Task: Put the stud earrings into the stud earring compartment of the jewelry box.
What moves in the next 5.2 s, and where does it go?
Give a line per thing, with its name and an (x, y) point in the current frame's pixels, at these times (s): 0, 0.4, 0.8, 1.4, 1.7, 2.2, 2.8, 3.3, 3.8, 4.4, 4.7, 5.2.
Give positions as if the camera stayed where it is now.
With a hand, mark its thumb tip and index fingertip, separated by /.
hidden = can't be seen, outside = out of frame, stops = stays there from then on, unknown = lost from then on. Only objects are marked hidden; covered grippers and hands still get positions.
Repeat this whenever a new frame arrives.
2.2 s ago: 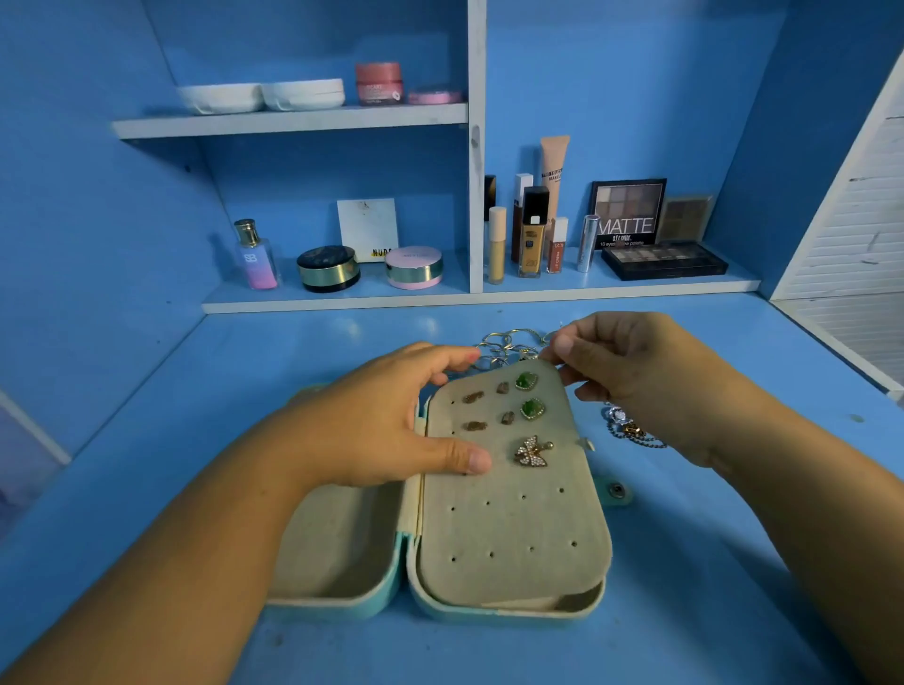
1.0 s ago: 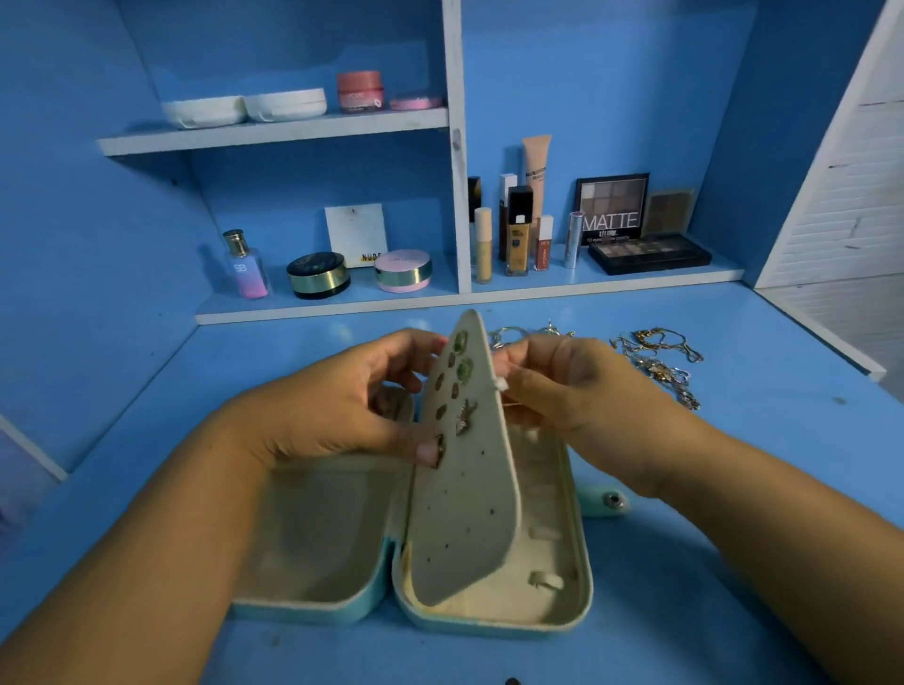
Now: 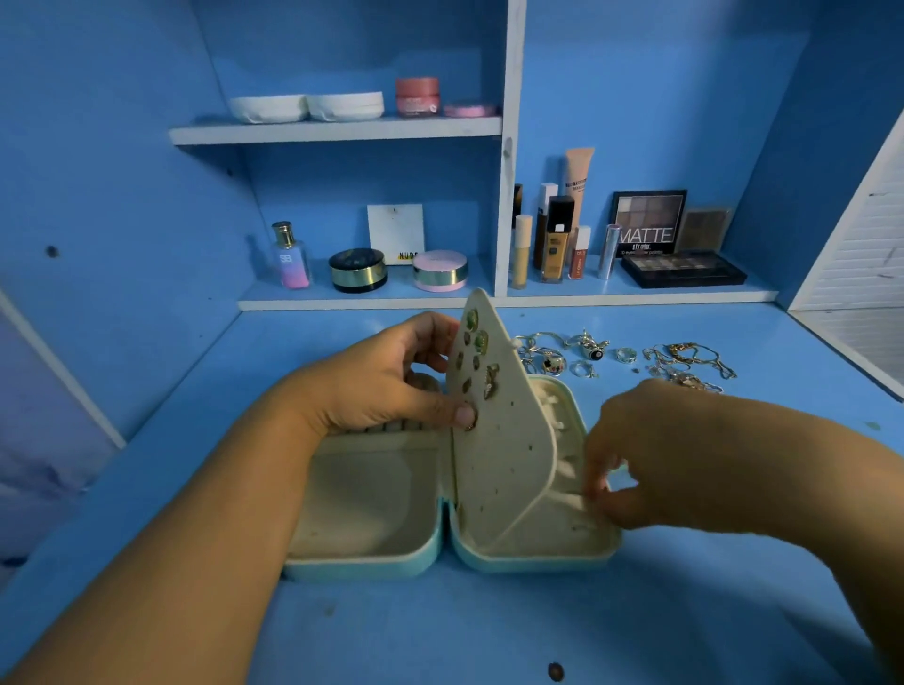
left hand: (467, 423)/(477, 349) (454, 424)/(473, 352) (451, 420)/(468, 349) (447, 431)/(470, 356) (457, 429)/(474, 357) (455, 424)/(474, 349) (463, 425)/(485, 287) (455, 421)/(474, 294) (442, 418)/(463, 301) stops
right hand: (582, 502)/(571, 489) (596, 481)/(589, 456) (601, 442)/(590, 435) (575, 487)/(538, 454) (501, 502)/(483, 478) (489, 482)/(480, 473) (522, 465)/(517, 471) (534, 401)/(535, 411) (526, 421)/(525, 427) (483, 405)/(479, 426) (476, 408)/(468, 430) (477, 411)/(465, 437)

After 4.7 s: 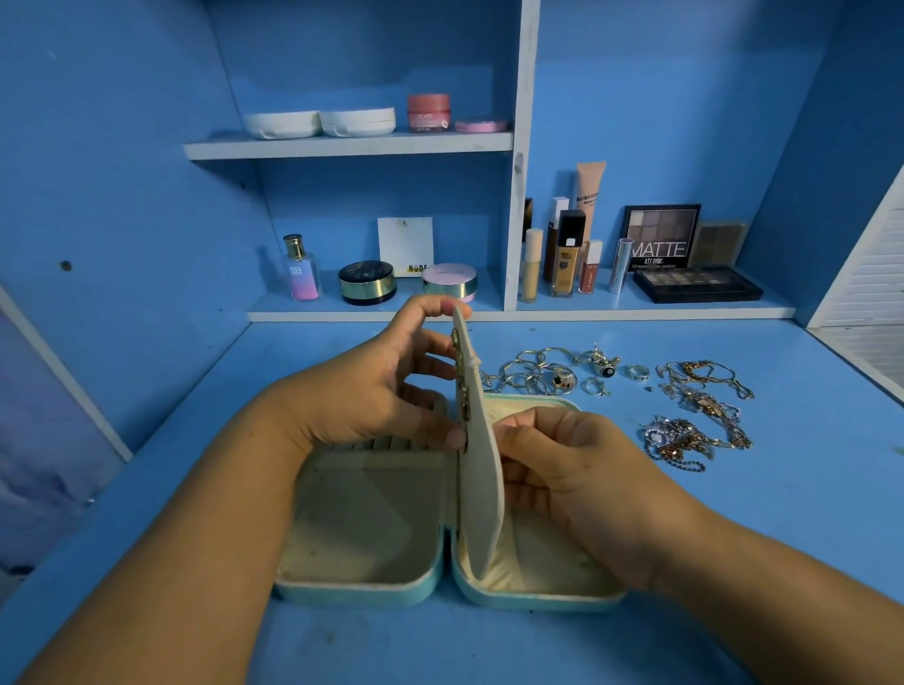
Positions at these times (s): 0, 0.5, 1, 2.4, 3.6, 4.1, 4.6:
butterfly stud earring: hidden hidden hidden (495, 446) (502, 469) stops
left hand: (457, 440)/(475, 315) (456, 441)/(474, 317) (460, 437)/(479, 313) (499, 450)/(510, 333) (510, 478)/(496, 373) (504, 469)/(484, 390) (503, 478)/(492, 371)
right hand: (487, 429)/(478, 452) (487, 431)/(474, 458) (480, 431)/(474, 452) (571, 329)/(533, 333) (605, 363)/(592, 353) (493, 358)/(480, 353) (531, 347)/(506, 353)

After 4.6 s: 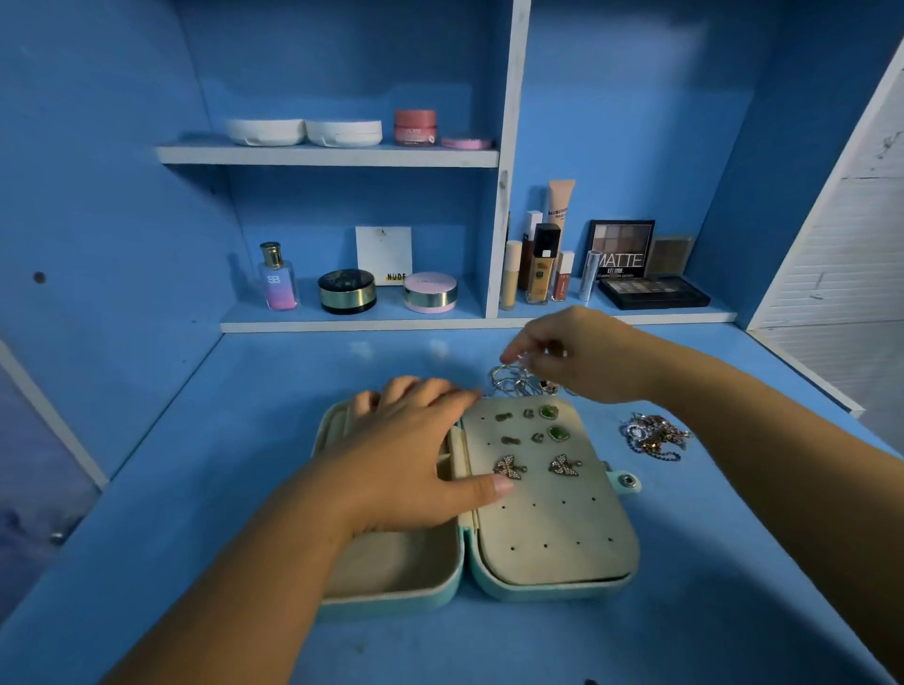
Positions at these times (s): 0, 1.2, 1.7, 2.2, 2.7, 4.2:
teal jewelry box with hinged earring panel: (479, 500) (479, 500) (479, 500) (479, 500) (479, 492) (517, 488)
silver flower stud earring: hidden (537, 496) (543, 495) (546, 501) (576, 505) (570, 459)
left hand: (515, 478)/(492, 377) (551, 488)/(555, 461) (550, 490)/(559, 481) (555, 493)/(573, 486) (577, 494)/(595, 486) (595, 458)/(525, 339)
right hand: (525, 354)/(501, 360) (642, 367)/(620, 368) (620, 381)/(627, 387) (617, 375)/(628, 380) (565, 390)/(566, 395) (579, 343)/(578, 351)

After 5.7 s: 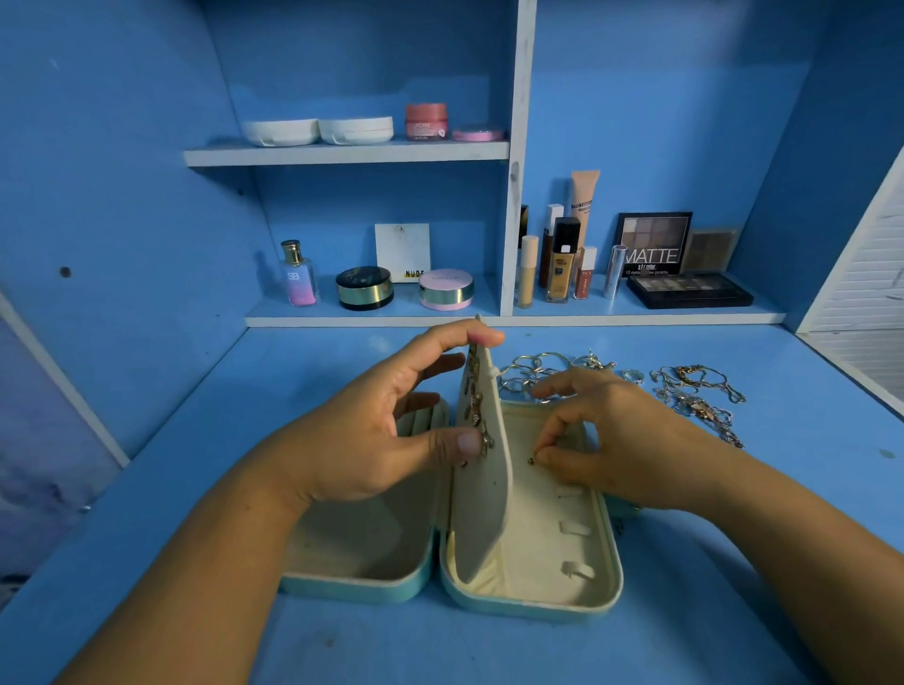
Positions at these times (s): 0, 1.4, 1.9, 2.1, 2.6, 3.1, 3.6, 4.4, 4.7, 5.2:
silver flower stud earring: (484, 438) (465, 442) (468, 443) (470, 443) (462, 444) (466, 444) stops
left hand: (492, 441)/(503, 343) (482, 439)/(485, 342) stops
right hand: (535, 455)/(534, 455) (498, 435)/(489, 430) (494, 438)/(491, 433) (493, 436)/(490, 431) (496, 438)/(487, 431) (500, 433)/(490, 428) (507, 422)/(485, 439) (502, 430)/(492, 422) (494, 435)/(485, 437) (494, 437)/(489, 438)

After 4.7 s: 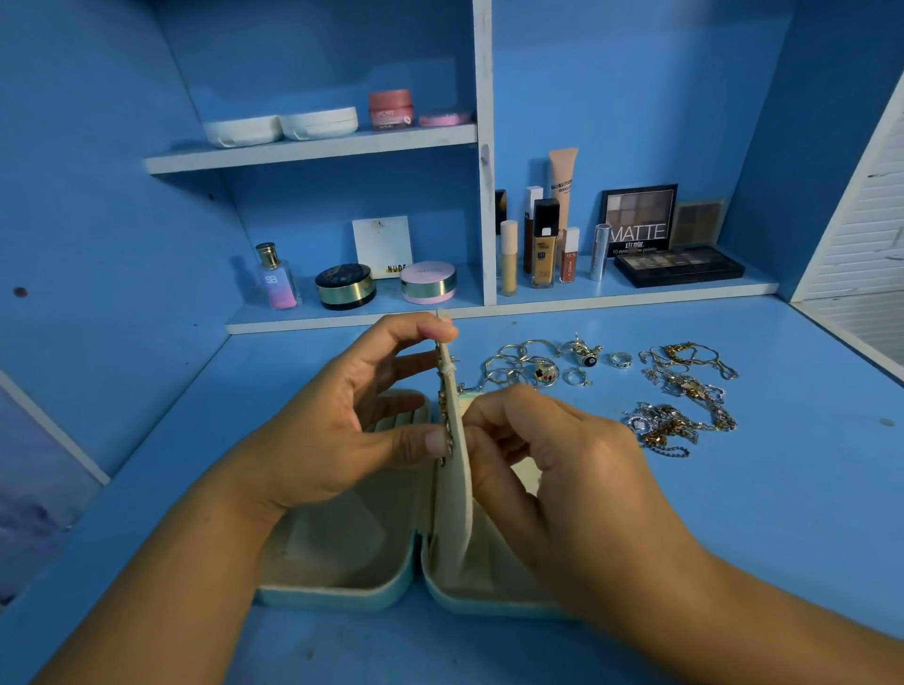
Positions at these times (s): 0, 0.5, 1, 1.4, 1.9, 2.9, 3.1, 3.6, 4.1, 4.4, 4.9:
silver flower stud earring: (446, 445) (446, 446) (571, 485) stops
silver flower stud earring: hidden hidden hidden hidden (451, 386) (490, 456) (498, 472) (499, 467) (514, 477) (494, 431) (504, 462)
left hand: (458, 443)/(457, 341) (456, 441)/(456, 339) (487, 472)/(480, 346) (483, 504)/(485, 388) (482, 501)/(463, 384) (475, 498)/(454, 382) (477, 495)/(455, 380) (511, 476)/(520, 464) (524, 476)/(527, 476) (496, 423)/(497, 430) (523, 490)/(528, 467)
right hand: (457, 433)/(452, 435) (460, 435)/(457, 435) (503, 368)/(508, 326) (568, 398)/(546, 371) (545, 390)/(522, 374) (475, 421)/(475, 428) (484, 453)/(484, 446) (644, 339)/(626, 343) (588, 378)/(591, 376) (592, 367)/(595, 373) (555, 380)/(557, 385)

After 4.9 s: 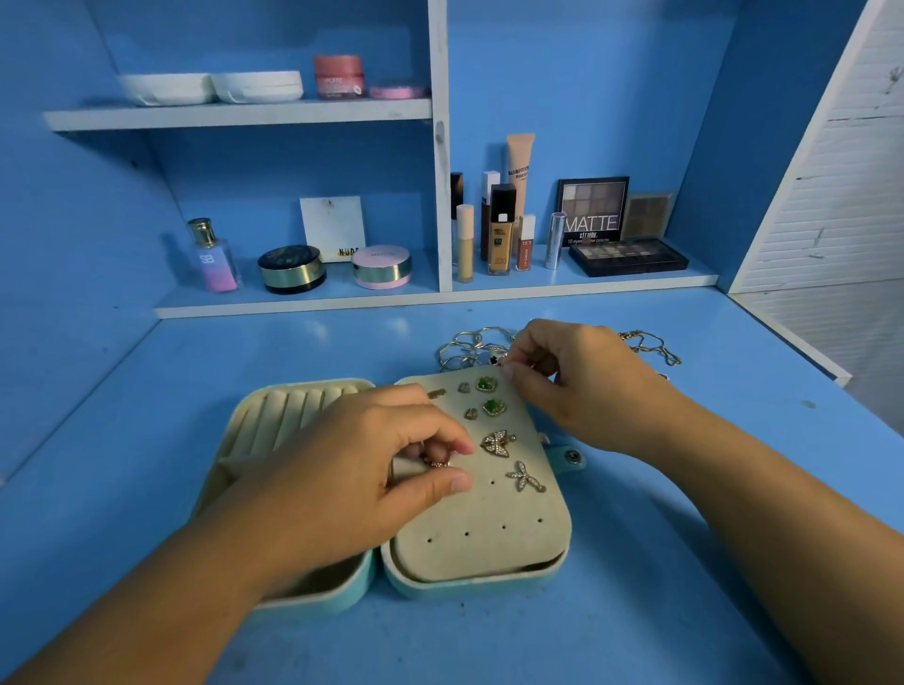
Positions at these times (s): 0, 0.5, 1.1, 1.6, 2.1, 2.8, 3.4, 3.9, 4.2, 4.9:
teal jewelry box with hinged earring panel: (398, 486) (399, 484) (399, 484) (398, 481) (412, 479) (389, 477) (375, 482) (377, 481) stops
silver flower stud earring: (454, 450) (464, 483) (476, 488) (492, 473) (472, 445) (410, 434) hidden hidden hidden hidden
left hand: (472, 478)/(479, 455) (481, 461)/(502, 471) (486, 470)/(508, 459) (488, 466)/(500, 463) (468, 447)/(442, 350) (418, 419)/(438, 333) (383, 435)/(378, 349) (384, 434)/(383, 347) (380, 431)/(381, 347) (387, 435)/(382, 348)
right hand: (508, 366)/(510, 372) (504, 362)/(506, 365) (501, 358)/(505, 363) (500, 356)/(503, 362) (495, 327)/(494, 342) (464, 346)/(453, 352) (419, 413)/(422, 426) (410, 428)/(408, 437) (406, 424)/(402, 435) (399, 430)/(396, 439)

